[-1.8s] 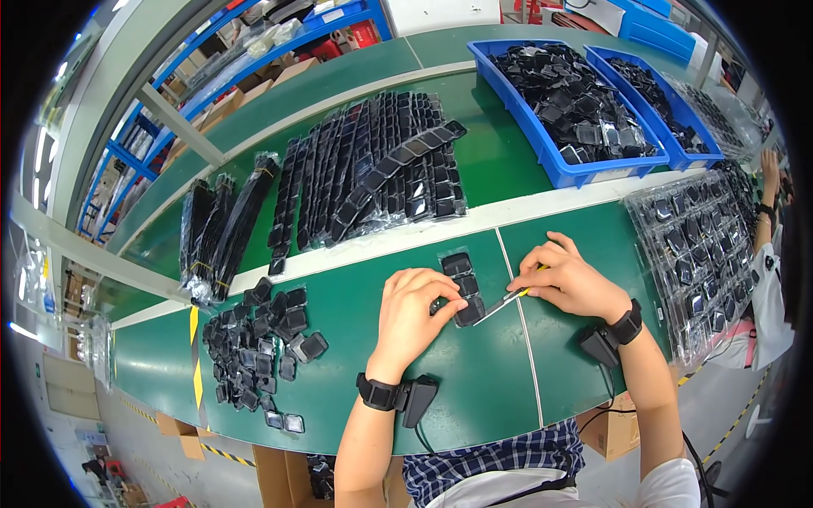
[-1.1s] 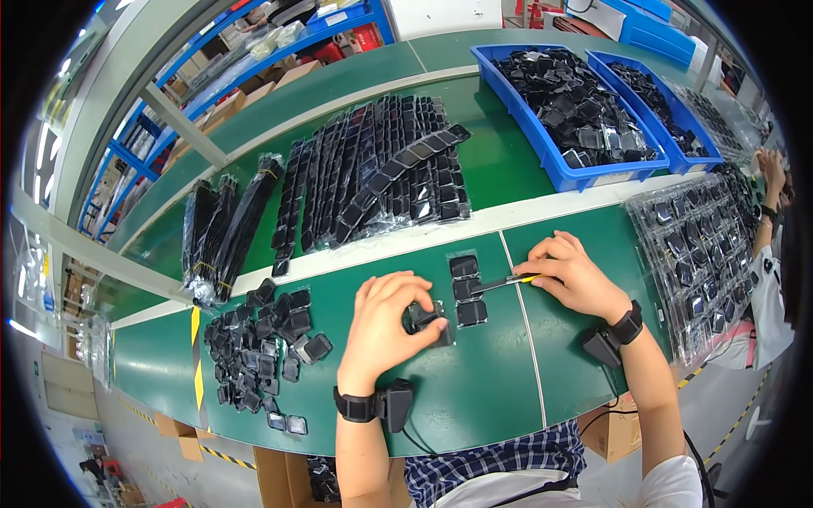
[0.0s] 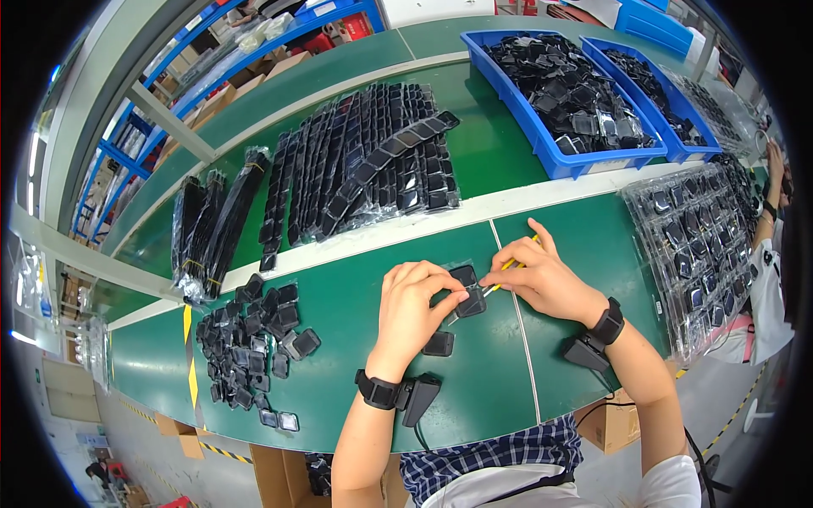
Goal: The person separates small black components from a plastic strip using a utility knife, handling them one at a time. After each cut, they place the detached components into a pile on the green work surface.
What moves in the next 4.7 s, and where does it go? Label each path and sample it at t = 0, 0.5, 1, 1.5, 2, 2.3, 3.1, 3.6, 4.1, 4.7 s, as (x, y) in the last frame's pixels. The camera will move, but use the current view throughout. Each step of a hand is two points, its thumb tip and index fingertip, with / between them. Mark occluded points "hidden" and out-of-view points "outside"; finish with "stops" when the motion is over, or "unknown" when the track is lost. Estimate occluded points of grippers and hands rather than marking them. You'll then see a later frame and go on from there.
yellow utility knife: (500, 274) (500, 275) (498, 281) (509, 283) (505, 279) (516, 285) (538, 264) (539, 265) (544, 256) (527, 250)
short plastic strip of black components: (467, 291) (460, 290) (467, 294) (473, 298) (474, 301) (471, 308) hidden hidden hidden hidden
left hand: (461, 296)/(455, 291) (425, 300)/(417, 296) (467, 320)/(463, 278) (461, 300)/(457, 287) (463, 299)/(457, 291) (460, 304)/(456, 295) (376, 320)/(372, 309) (444, 326)/(449, 289) (328, 294)/(300, 262) (343, 237)/(336, 217)
right hand: (505, 289)/(486, 286) (528, 278)/(510, 268) (518, 283)/(499, 274) (521, 290)/(503, 282) (512, 291)/(494, 287) (529, 287)/(512, 288) (551, 264)/(537, 264) (550, 264)/(537, 263) (548, 261)/(535, 260) (525, 262)/(512, 262)

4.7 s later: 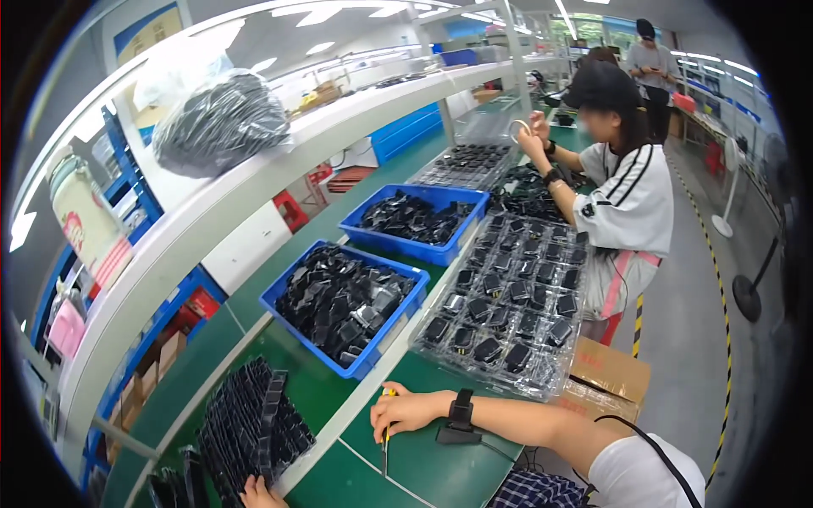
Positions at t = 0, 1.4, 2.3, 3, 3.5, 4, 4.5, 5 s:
yellow utility knife: (386, 429) (386, 468) (391, 463) (380, 461) (381, 465) (396, 443) (377, 450) (379, 451)
long plastic strip of black components: (269, 417) (344, 440) (350, 444) (348, 443) (349, 438) (350, 437) stops
left hand: (273, 490)/(260, 479) (358, 498)/(354, 491) (360, 492)/(354, 487) (384, 504)/(352, 473) (369, 480)/(358, 477) (360, 480)/(351, 478) (379, 497)/(354, 468) (357, 470)/(349, 465)
right hand: (391, 436)/(382, 444) (397, 468)/(379, 469) (401, 455)/(389, 460) (395, 458)/(378, 459) (391, 462)/(378, 464) (406, 436)/(392, 442) (393, 446)/(375, 447) (392, 446)/(375, 448)

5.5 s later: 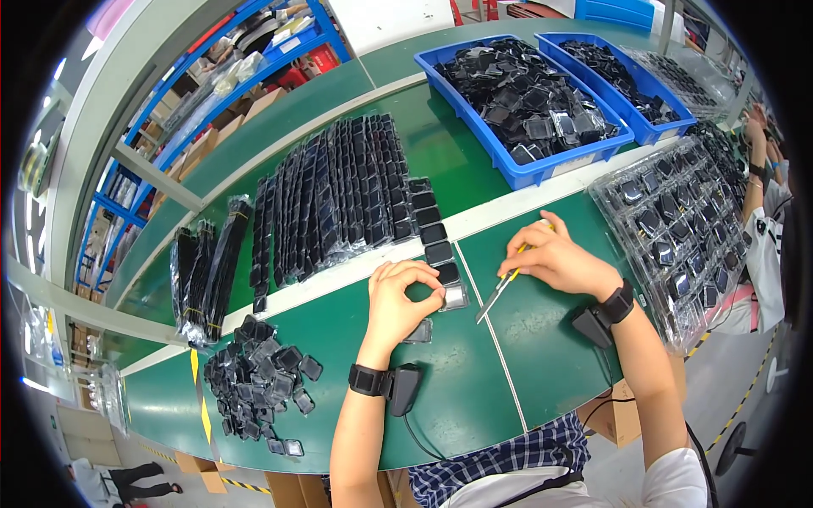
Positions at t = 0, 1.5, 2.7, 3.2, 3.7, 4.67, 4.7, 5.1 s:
yellow utility knife: (504, 282) (488, 294) (496, 287) (509, 282) (494, 266) (493, 292) (493, 292) (510, 289)
long plastic strip of black components: (436, 244) (441, 258) (451, 258) (448, 258) (450, 259) (454, 270) (454, 270) (457, 277)
left hand: (439, 293)/(432, 289) (449, 298)/(439, 290) (461, 291)/(454, 286) (456, 290)/(449, 285) (456, 320)/(453, 273) (459, 298)/(451, 289) (460, 299)/(451, 290) (462, 306)/(454, 296)
right hand: (520, 275)/(503, 276) (509, 284)/(491, 286) (513, 288)/(493, 284) (525, 274)/(508, 278) (515, 269)/(497, 259) (513, 292)/(491, 289) (513, 293)/(490, 290) (527, 288)/(507, 288)

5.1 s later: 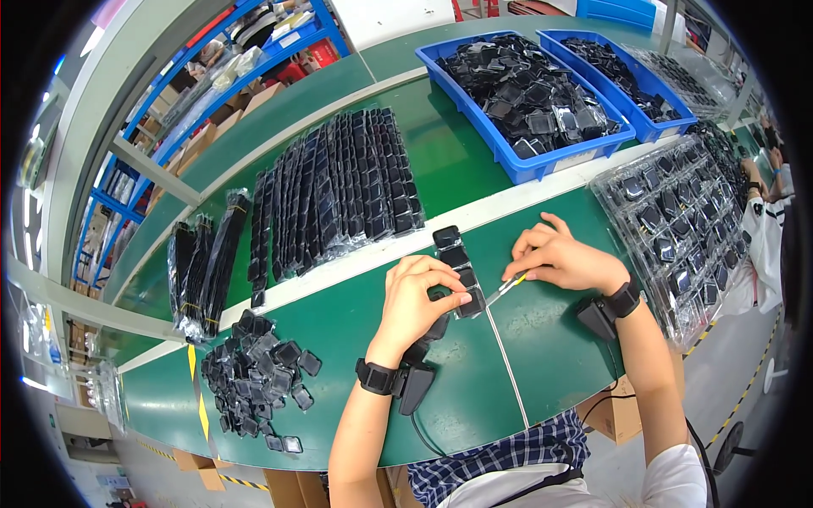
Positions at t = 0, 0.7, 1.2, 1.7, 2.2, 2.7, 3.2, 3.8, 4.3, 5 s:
yellow utility knife: (512, 283) (523, 278) (505, 271) (501, 274) (522, 262) (507, 254) (509, 268) (515, 266) (505, 259) (514, 263)
long plastic strip of black components: (459, 271) (459, 271) (463, 266) (466, 263) (465, 266) (467, 266) (473, 274) (477, 275) (472, 277) (483, 283)
left hand: (464, 300)/(456, 290) (435, 299)/(429, 287) (471, 313)/(465, 276) (463, 282)/(459, 273) (457, 282)/(454, 273) (468, 305)/(467, 261) (468, 279)/(462, 273) (471, 281)/(465, 275) (462, 300)/(459, 266) (474, 280)/(469, 274)
right hand: (529, 283)/(509, 283) (540, 278)/(519, 277) (527, 275)/(505, 268) (518, 277)/(497, 273) (540, 253)/(523, 256) (532, 255)/(513, 249) (521, 268)/(503, 268) (529, 261)/(514, 264) (532, 256)/(514, 252) (526, 262)/(509, 262)

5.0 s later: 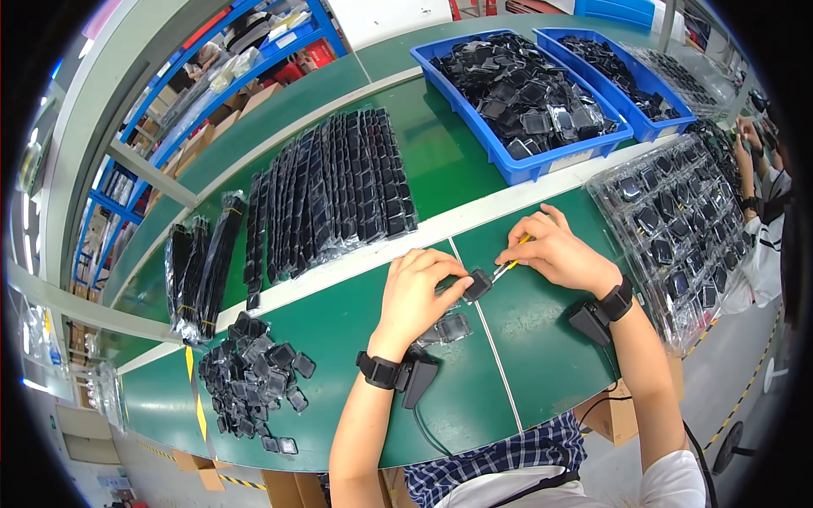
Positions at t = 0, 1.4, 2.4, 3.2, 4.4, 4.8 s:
yellow utility knife: (508, 265) (523, 256) (511, 227) (505, 224) (450, 308) (457, 305)
long plastic strip of black components: (476, 286) (451, 296) hidden hidden hidden hidden
long plastic strip of black components: hidden hidden hidden (333, 189) (377, 250) (375, 251)
left hand: (467, 283)/(462, 276) (441, 287)/(439, 280) (327, 296)/(298, 274) (361, 255)/(358, 246) (419, 316)/(409, 306) (418, 317)/(409, 307)
right hand: (520, 264)/(503, 264) (542, 255)/(524, 251) (530, 232)/(515, 220) (508, 235)/(494, 216) (459, 314)/(439, 309) (470, 301)/(449, 301)

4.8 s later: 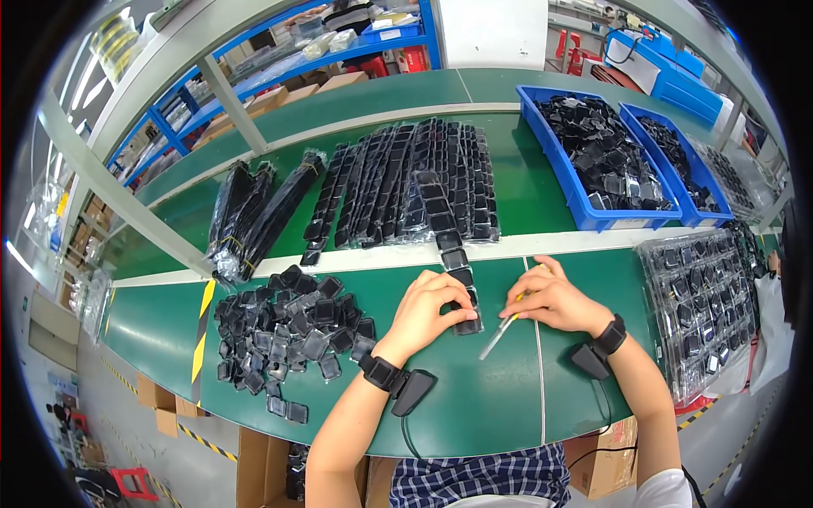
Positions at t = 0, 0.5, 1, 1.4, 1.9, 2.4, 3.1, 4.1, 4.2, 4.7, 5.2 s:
yellow utility knife: (509, 320) (511, 293) (495, 301) (488, 301) (507, 283) (498, 290) (503, 305) (495, 297) (492, 297) (495, 300) (501, 311)
long plastic strip of black components: (451, 250) (448, 250) (447, 245) (445, 243) (445, 247) (448, 253) (448, 251) (450, 256) (451, 257) (454, 261) (465, 263)
left hand: (472, 321)/(466, 310) (456, 342)/(458, 276) (456, 308)/(453, 298) (456, 302)/(449, 296) (421, 290)/(415, 278) (457, 310)/(448, 291) (455, 301)/(442, 295) (456, 301)/(448, 296) (454, 301)/(446, 295) (457, 304)/(450, 298) (460, 307)/(453, 302)
right hand: (520, 320)/(504, 314) (530, 297)/(520, 283) (510, 306)/(496, 294) (503, 302)/(491, 293) (524, 286)/(512, 273) (512, 295)/(499, 283) (517, 309)/(503, 302) (506, 302)/(493, 291) (503, 301)/(491, 290) (509, 303)/(496, 294) (516, 310)/(503, 304)

